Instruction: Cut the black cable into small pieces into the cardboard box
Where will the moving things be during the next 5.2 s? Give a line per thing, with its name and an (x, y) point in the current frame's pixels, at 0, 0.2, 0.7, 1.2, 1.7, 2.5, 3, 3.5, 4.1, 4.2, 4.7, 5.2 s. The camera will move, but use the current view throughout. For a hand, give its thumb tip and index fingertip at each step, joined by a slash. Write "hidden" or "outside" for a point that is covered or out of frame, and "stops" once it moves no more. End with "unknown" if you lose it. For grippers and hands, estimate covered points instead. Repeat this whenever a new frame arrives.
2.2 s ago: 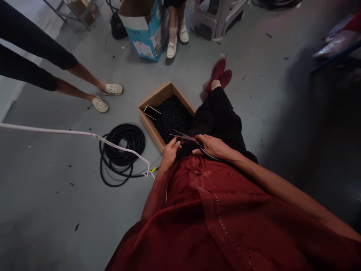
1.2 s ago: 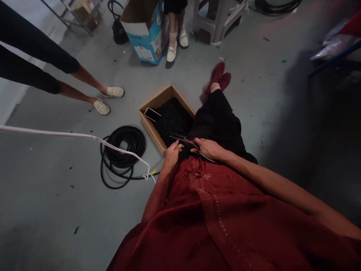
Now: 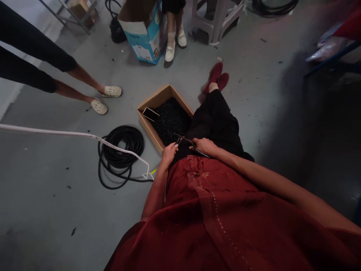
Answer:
right hand: (189, 148)/(195, 145) (191, 146)/(197, 145) (195, 151)/(199, 143) (192, 151)/(195, 142) (191, 152)/(195, 142) (191, 149)/(195, 146) (190, 148)/(194, 145) (194, 145)/(200, 145) (196, 150)/(199, 143) (195, 151)/(198, 143) (191, 151)/(194, 141) (191, 154)/(194, 143)

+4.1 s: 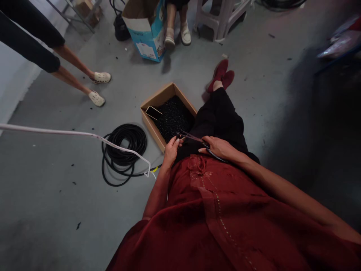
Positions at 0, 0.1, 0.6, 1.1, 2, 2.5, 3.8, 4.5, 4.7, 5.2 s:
left hand: (178, 139)/(181, 136) (179, 139)/(182, 137) (181, 140)/(185, 141) (182, 142)/(185, 142) (183, 142)/(186, 142) (184, 142)/(186, 146) (182, 140)/(181, 135) (183, 140)/(183, 136) stops

